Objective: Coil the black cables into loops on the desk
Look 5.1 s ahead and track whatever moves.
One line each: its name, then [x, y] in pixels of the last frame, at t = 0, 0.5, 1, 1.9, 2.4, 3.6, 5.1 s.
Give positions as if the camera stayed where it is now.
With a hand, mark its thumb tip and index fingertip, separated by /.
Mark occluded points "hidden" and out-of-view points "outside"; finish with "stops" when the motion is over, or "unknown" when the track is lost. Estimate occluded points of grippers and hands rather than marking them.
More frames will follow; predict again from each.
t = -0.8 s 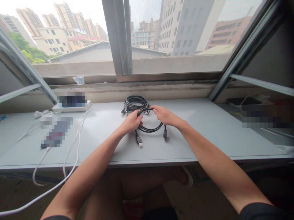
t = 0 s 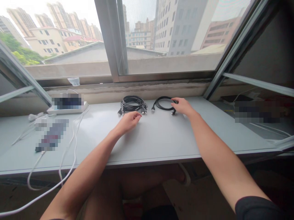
black cable with plugs: [133, 101] [133, 101] [133, 102] [136, 100] [143, 103] [144, 109] [135, 109]
left hand: [141, 117]/[142, 118] [126, 98]/[139, 104] [127, 96]/[124, 99] [127, 100]/[126, 99] [137, 107]/[134, 109] [140, 103]/[138, 103] [107, 92]/[110, 97]
right hand: [172, 104]/[171, 100] [164, 110]/[161, 107] [162, 104]/[160, 102] [150, 111]/[147, 104] [147, 108]/[147, 107] [148, 109]/[149, 104] [176, 90]/[173, 99]

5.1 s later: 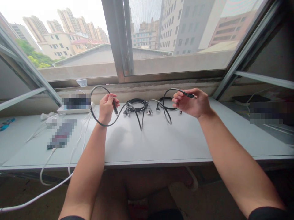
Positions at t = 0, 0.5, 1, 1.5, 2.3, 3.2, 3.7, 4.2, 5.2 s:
black cable with plugs: [142, 109] [140, 109] [144, 117] [148, 106] [150, 113] [153, 118] [154, 116] [160, 110] [170, 101]
black cable with plugs: [137, 105] [137, 105] [137, 105] [137, 105] [137, 105] [137, 105] [137, 105] [137, 105] [141, 99]
left hand: [114, 92]/[116, 97] [125, 100]/[124, 107] [151, 109]/[152, 115] [137, 103]/[138, 107] [147, 110]/[143, 113] [144, 107]/[144, 110] [144, 107]/[145, 112] [141, 112]/[142, 115] [132, 100]/[130, 103]
right hand: [185, 89]/[181, 99] [172, 98]/[169, 100] [149, 124]/[146, 121] [160, 100]/[170, 106] [159, 100]/[157, 98] [154, 103]/[157, 108] [158, 106]/[160, 110] unknown

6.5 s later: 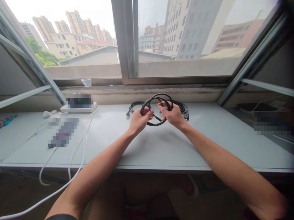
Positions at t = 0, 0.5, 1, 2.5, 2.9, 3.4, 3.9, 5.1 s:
black cable with plugs: [157, 109] [151, 118] [149, 120] [152, 123] [151, 127] [150, 108] [155, 115] [146, 124]
left hand: [154, 111]/[151, 113] [145, 109]/[149, 104] [134, 117]/[135, 117] [155, 115]/[159, 117] [156, 126]/[156, 128] [139, 106]/[139, 109] [147, 110]/[147, 114] [144, 111]/[147, 108]
right hand: [156, 107]/[158, 107] [159, 110]/[159, 116] [167, 115]/[169, 117] [154, 127]/[148, 122] [152, 127]/[158, 127] [163, 106]/[163, 103] [162, 104]/[158, 101] [155, 115]/[157, 116]

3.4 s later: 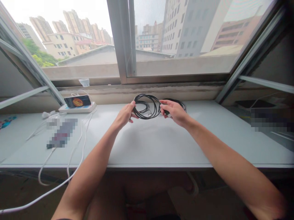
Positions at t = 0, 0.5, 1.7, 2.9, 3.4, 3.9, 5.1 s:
black cable with plugs: [147, 107] [153, 114] [144, 123] [152, 111] [173, 100] [173, 103] [173, 103]
black cable with plugs: [140, 107] [140, 107] [140, 107] [140, 107] [140, 107] hidden [150, 107]
left hand: [136, 105]/[137, 108] [144, 109]/[144, 113] [142, 110]/[145, 107] [143, 106]/[142, 109] [137, 108]/[137, 108] unknown
right hand: [160, 105]/[160, 102] [159, 103]/[156, 99] [153, 114]/[154, 115] [159, 105]/[157, 101] [176, 95]/[176, 94] [163, 103]/[161, 102] [152, 110]/[153, 110]

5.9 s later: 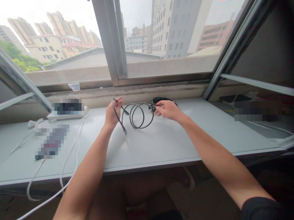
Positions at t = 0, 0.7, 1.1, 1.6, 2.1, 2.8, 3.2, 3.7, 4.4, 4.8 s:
black cable with plugs: [136, 115] [133, 112] [135, 114] [135, 117] [136, 117] [139, 107] [138, 110] [133, 115] [148, 111] [147, 118]
left hand: [121, 101]/[123, 99] [112, 95]/[115, 95] [126, 104]/[128, 112] [141, 107]/[148, 105] [150, 122]/[152, 116] [127, 109]/[129, 109] [134, 114]/[130, 114] [125, 110]/[125, 110] [136, 112]/[136, 113] [140, 109]/[140, 112]
right hand: [153, 107]/[154, 108] [172, 93]/[168, 97] [154, 105]/[153, 104] [144, 121]/[139, 118] [141, 116]/[138, 114] [153, 104]/[154, 103] [147, 112]/[147, 104] [150, 110]/[148, 105] [157, 99]/[152, 94] [149, 104]/[148, 105]

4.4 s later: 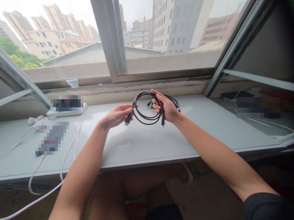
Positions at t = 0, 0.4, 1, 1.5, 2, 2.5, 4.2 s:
black cable with plugs: [169, 101] [169, 101] [169, 101] [169, 101] [169, 101] [169, 101] [164, 99]
black cable with plugs: [147, 108] [146, 115] [144, 120] [141, 119] [142, 111] [145, 117] [132, 107]
left hand: [134, 109]/[135, 110] [139, 106]/[139, 109] [138, 108]/[140, 105] [139, 101]/[139, 103] [129, 98]/[133, 109] [137, 102]/[139, 110] [128, 102]/[126, 99]
right hand: [156, 95]/[152, 90] [148, 101]/[147, 102] [145, 103]/[148, 106] [144, 103]/[141, 110] [151, 97]/[148, 98] [150, 101]/[150, 107] [174, 98]/[174, 99]

